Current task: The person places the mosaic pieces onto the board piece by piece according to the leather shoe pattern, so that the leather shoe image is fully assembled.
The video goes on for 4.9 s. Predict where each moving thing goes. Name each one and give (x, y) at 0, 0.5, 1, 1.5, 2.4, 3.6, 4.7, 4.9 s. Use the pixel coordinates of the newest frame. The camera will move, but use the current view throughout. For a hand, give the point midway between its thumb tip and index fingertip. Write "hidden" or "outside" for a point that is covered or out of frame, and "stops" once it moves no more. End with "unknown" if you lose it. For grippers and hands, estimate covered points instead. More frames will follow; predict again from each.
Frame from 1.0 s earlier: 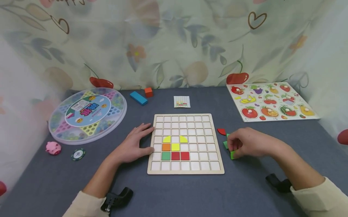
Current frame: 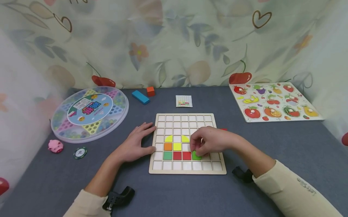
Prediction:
green square tile: hidden hidden hidden hidden (227, 143) (206, 156) stops
right hand: (195, 151) (194, 153) (196, 151) (219, 145) (223, 142) (203, 152) (229, 136) (229, 137)

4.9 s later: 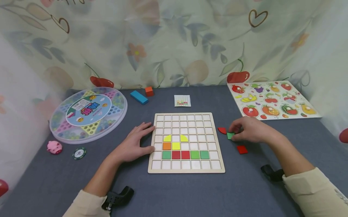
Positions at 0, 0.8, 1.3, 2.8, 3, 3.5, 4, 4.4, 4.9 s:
green square tile: (231, 136) (220, 133) (198, 136) (185, 146) stops
red square tile: (242, 149) (242, 149) (242, 149) (242, 149) (242, 149) (242, 149) (242, 149) (242, 148) (226, 143)
right hand: (227, 136) (216, 131) (196, 134) (189, 139) (196, 138) (218, 140) (233, 147) (237, 148) (222, 141)

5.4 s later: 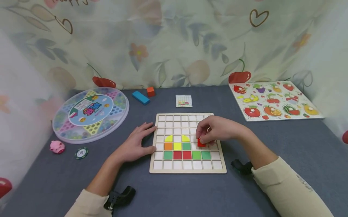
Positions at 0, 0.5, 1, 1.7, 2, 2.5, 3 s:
red quarter-circle tile: hidden hidden hidden (224, 130) (219, 127) (211, 129) (204, 141)
right hand: (199, 140) (193, 143) (207, 132) (222, 131) (217, 128) (207, 130) (203, 139)

